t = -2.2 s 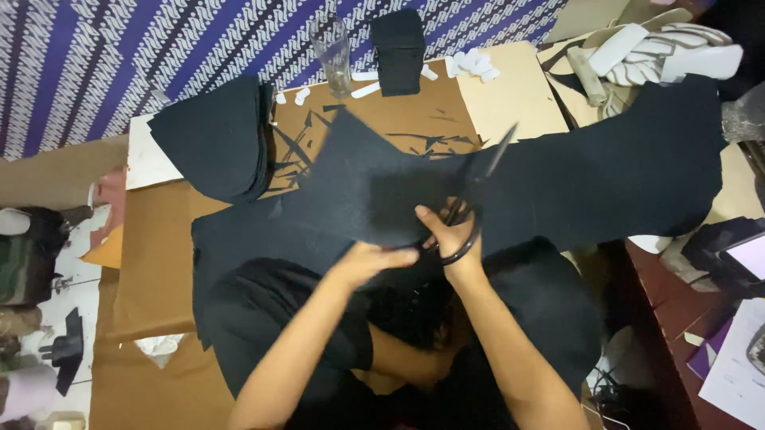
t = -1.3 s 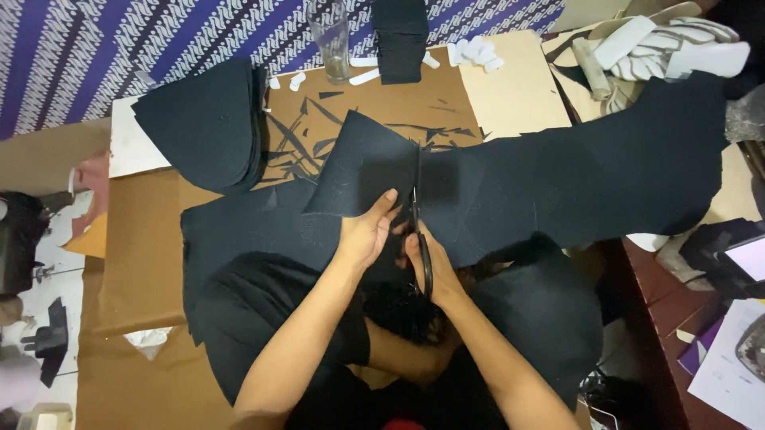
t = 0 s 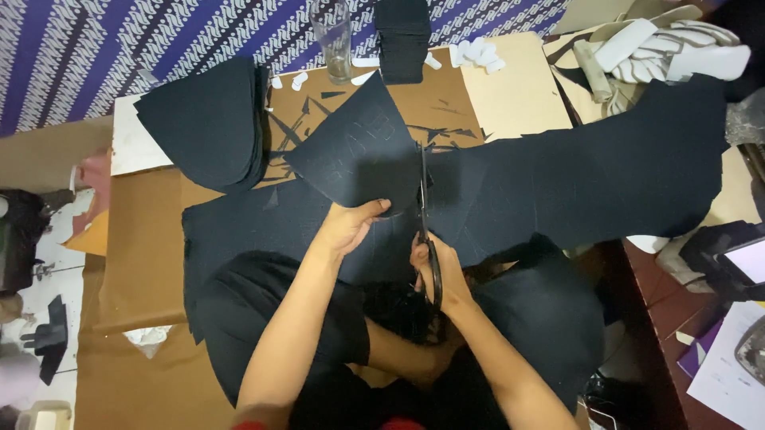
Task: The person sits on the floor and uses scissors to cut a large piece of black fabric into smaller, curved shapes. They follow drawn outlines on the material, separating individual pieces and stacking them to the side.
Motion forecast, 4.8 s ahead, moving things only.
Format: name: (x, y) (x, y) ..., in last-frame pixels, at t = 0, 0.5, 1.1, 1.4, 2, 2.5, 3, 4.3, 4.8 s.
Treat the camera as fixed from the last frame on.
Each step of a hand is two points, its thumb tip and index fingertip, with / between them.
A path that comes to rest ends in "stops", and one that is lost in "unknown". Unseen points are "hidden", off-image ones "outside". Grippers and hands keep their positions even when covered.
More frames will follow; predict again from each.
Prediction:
large black-handled scissors: (424, 227) (424, 231) (479, 194) (469, 199) (511, 197) (449, 210) (409, 233) stops
curved black fabric piece: (361, 149) (356, 152) (381, 161) (373, 157) (367, 203) (356, 156) (329, 142) (338, 145) (339, 145)
left hand: (388, 207)/(382, 171) (381, 205)/(377, 168) (388, 239)/(386, 187) (348, 178)/(339, 151) (378, 218)/(384, 196) (374, 175)/(371, 169) (372, 165)/(372, 161) (383, 174)/(383, 167) (383, 175)/(384, 168)
right hand: (406, 244)/(415, 266) (414, 244)/(416, 274) (422, 219)/(441, 208) (418, 235)/(434, 225) (455, 208)/(469, 202) (438, 214)/(418, 224) (399, 253)/(393, 258) (403, 260)/(400, 242) (405, 256)/(398, 267)

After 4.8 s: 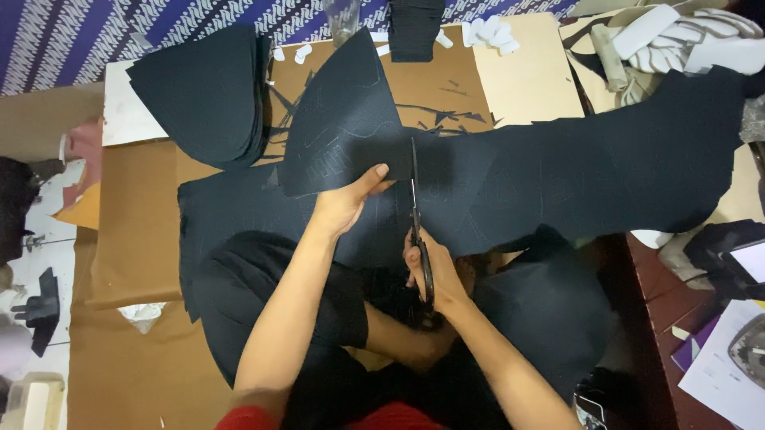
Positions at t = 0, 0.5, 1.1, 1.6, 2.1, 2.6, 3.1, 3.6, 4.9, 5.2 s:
large black-handled scissors: (416, 220) (419, 220) (418, 221) (420, 225) (422, 226) (423, 228) (427, 229) (431, 221) (454, 214) (452, 216)
curved black fabric piece: (344, 124) (350, 127) (354, 130) (361, 134) (362, 137) (362, 140) (372, 141) (344, 127) (377, 149) (375, 152)
left hand: (390, 158)/(391, 151) (392, 170)/(392, 155) (385, 174)/(383, 156) (393, 173)/(393, 162) (391, 183)/(392, 166) (389, 186)/(390, 170) (398, 198)/(398, 170) (377, 177)/(385, 192) (402, 198)/(402, 232) (405, 193)/(406, 230)
right hand: (408, 242)/(399, 254) (414, 244)/(400, 246) (412, 249)/(406, 259) (417, 252)/(401, 258) (416, 247)/(408, 260) (413, 251)/(412, 272) (414, 252)/(419, 274) (422, 251)/(417, 256) (445, 230)/(426, 248) (441, 231)/(425, 249)

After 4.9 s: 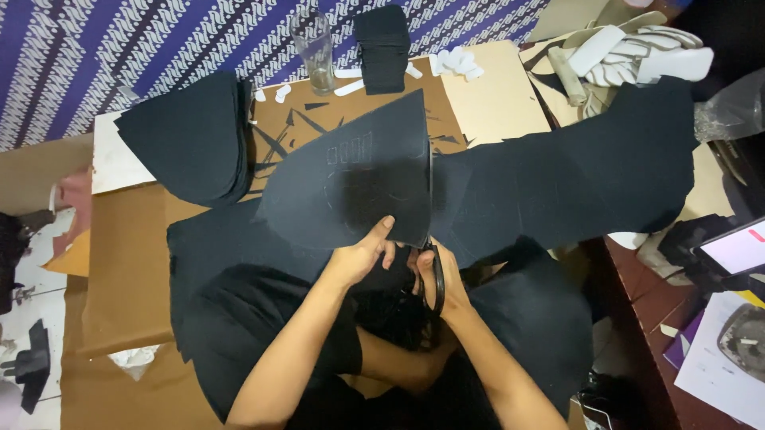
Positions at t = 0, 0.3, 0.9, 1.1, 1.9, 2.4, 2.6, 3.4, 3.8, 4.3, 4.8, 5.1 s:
large black-handled scissors: (432, 232) (430, 234) (440, 226) (439, 226) (439, 216) (436, 217) (442, 213) (465, 195) (464, 195) (467, 192) (489, 193) (493, 196)
curved black fabric piece: (355, 177) (353, 179) (369, 185) (367, 186) (351, 167) (328, 173) (342, 178) (375, 193) (378, 194) (379, 195) (378, 179) (367, 174)
left hand: (383, 221)/(385, 253) (386, 216)/(389, 251) (397, 219)/(396, 266) (398, 220)/(393, 269) (327, 205)/(343, 178) (351, 195)/(341, 172) (359, 201)/(356, 185) (371, 243)/(378, 237) (377, 241)/(380, 236) (383, 239)/(382, 229) (351, 197)/(351, 175) (337, 191)/(334, 169)
right hand: (424, 248)/(410, 267) (420, 249)/(408, 268) (430, 238)/(416, 252) (423, 240)/(412, 256) (421, 230)/(421, 246) (424, 232)/(408, 237) (424, 229)/(416, 227) (448, 219)/(445, 197) (458, 216)/(442, 200) (449, 212)/(438, 238) (422, 220)/(449, 206) (433, 216)/(443, 210)

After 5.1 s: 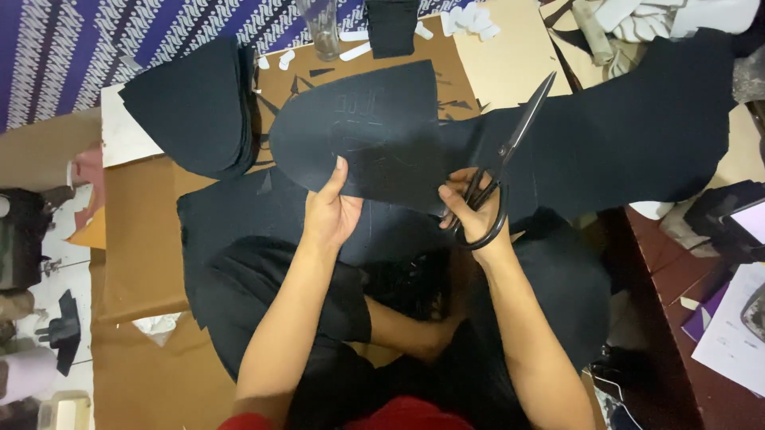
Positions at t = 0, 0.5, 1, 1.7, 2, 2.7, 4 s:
large black-handled scissors: (504, 164) (466, 176) (466, 155) (543, 170) (517, 169) (510, 157) (396, 228)
curved black fabric piece: (365, 136) (368, 163) (348, 175) (187, 112) stops
curved black fabric piece with notch: hidden hidden hidden hidden hidden (376, 186) (295, 153)
left hand: (341, 160)/(337, 137) (371, 162)/(356, 145) (331, 184)/(322, 167) (191, 117)/(200, 120) (389, 182)/(379, 195) (302, 171)/(291, 151) (353, 142)/(343, 150)
right hand: (441, 185)/(451, 179) (412, 205)/(431, 195) (435, 189)/(452, 179) (513, 178)/(523, 185) (487, 184)/(504, 183) (468, 178)/(484, 177) (391, 255)/(388, 256)

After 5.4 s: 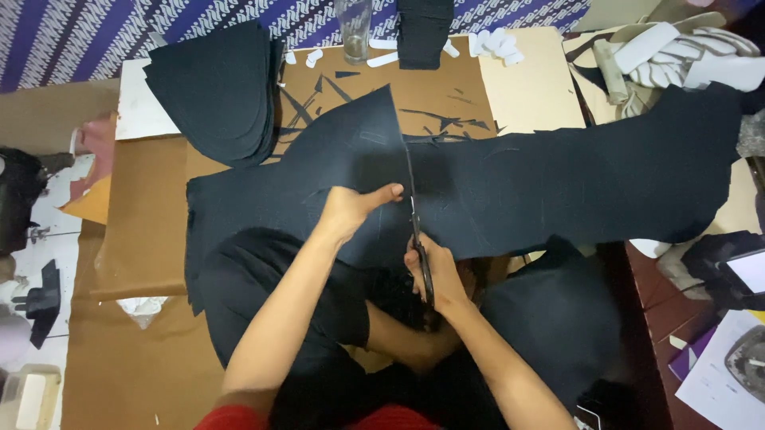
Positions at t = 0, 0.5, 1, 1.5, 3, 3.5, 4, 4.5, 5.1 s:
large black-handled scissors: (416, 229) (423, 220) (489, 189) (485, 191) (478, 202) (470, 213) (517, 196) (424, 216) (427, 213)
curved black fabric piece with notch: (343, 155) (356, 164) (388, 167) (398, 138) (387, 146) (371, 142) (389, 150) (341, 149) (367, 152)
left hand: (403, 188)/(393, 183) (399, 208)/(390, 202) (449, 227)/(429, 206) (380, 188)/(380, 200) (353, 172)/(335, 147) (344, 167)/(328, 131) (393, 211)/(402, 184) (388, 175)/(375, 140) (403, 190)/(395, 157)
right hand: (402, 245)/(410, 266) (410, 240)/(414, 262) (436, 204)/(453, 201) (479, 197)/(454, 196) (465, 217)/(457, 239) (460, 224)/(460, 255) (453, 197)/(466, 211) (415, 232)/(400, 231) (421, 236)/(408, 253)

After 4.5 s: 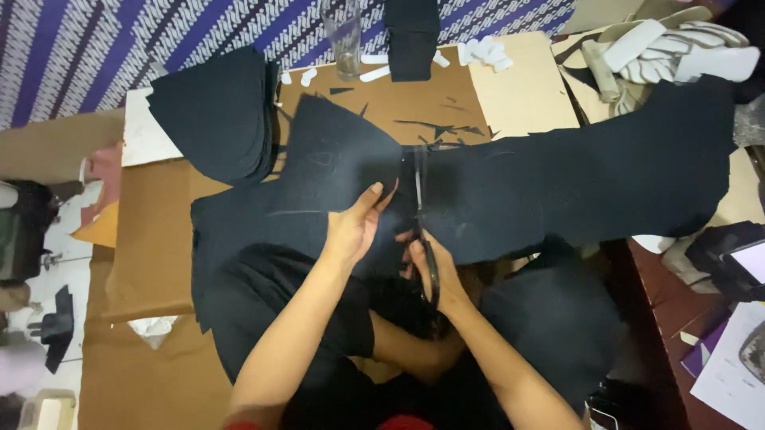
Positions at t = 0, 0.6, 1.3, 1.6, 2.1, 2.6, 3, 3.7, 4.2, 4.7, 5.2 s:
large black-handled scissors: (421, 225) (422, 221) (473, 201) (478, 203) (450, 218) (459, 217) (455, 216) (468, 210) (497, 202) (488, 209) (408, 240)
curved black fabric piece with notch: (335, 165) (360, 166) (379, 160) (385, 176) (383, 171) (390, 176) (386, 176) (403, 198) (395, 223) (372, 174) (317, 150)
left hand: (381, 187)/(367, 153) (398, 201)/(388, 169) (401, 242)/(400, 193) (366, 190)/(353, 157) (365, 189)/(355, 158) (372, 196)/(358, 159) (373, 197)/(358, 159) (379, 208)/(373, 164) (373, 225)/(375, 189) (449, 213)/(431, 207) (373, 177)/(363, 159)
right hand: (412, 240)/(398, 241) (417, 244)/(407, 262) (421, 224)/(439, 222) (427, 231)/(445, 229) (436, 241)/(430, 218) (453, 245)/(426, 230) (443, 237)/(438, 251) (457, 227)/(446, 237) (486, 213)/(453, 243) (430, 221)/(440, 223) (403, 256)/(389, 258)

